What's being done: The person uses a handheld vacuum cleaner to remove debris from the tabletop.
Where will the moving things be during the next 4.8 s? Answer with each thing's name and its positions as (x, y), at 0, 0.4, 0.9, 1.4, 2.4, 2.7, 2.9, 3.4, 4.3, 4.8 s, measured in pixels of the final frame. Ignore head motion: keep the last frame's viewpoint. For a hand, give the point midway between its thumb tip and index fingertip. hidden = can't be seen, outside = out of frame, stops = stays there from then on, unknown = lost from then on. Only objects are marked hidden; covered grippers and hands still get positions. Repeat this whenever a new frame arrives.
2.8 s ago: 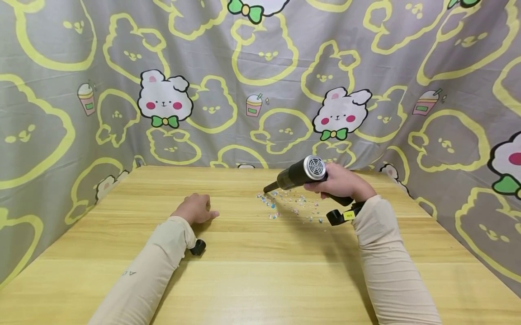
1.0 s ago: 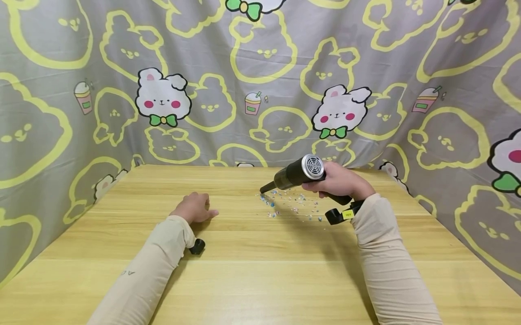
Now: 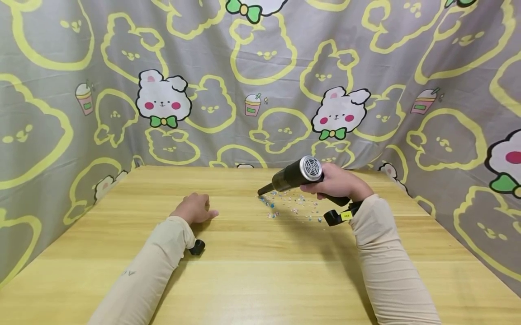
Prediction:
right hand: (303, 186) (302, 185) (303, 185) (301, 187) (310, 186) (310, 186) (309, 186) (309, 186) (313, 185) (313, 184)

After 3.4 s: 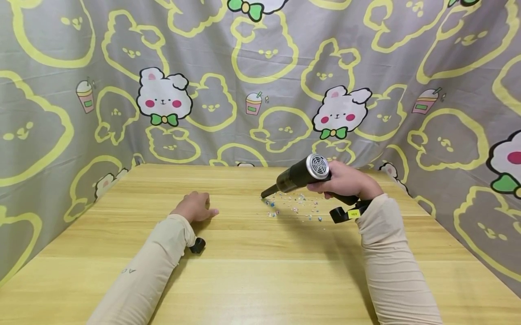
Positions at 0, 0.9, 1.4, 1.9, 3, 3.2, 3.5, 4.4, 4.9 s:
black handheld vacuum cleaner: (301, 173) (306, 171) (306, 171) (307, 171) (310, 170) stops
right hand: (310, 185) (314, 184) (314, 183) (316, 184) (318, 184) stops

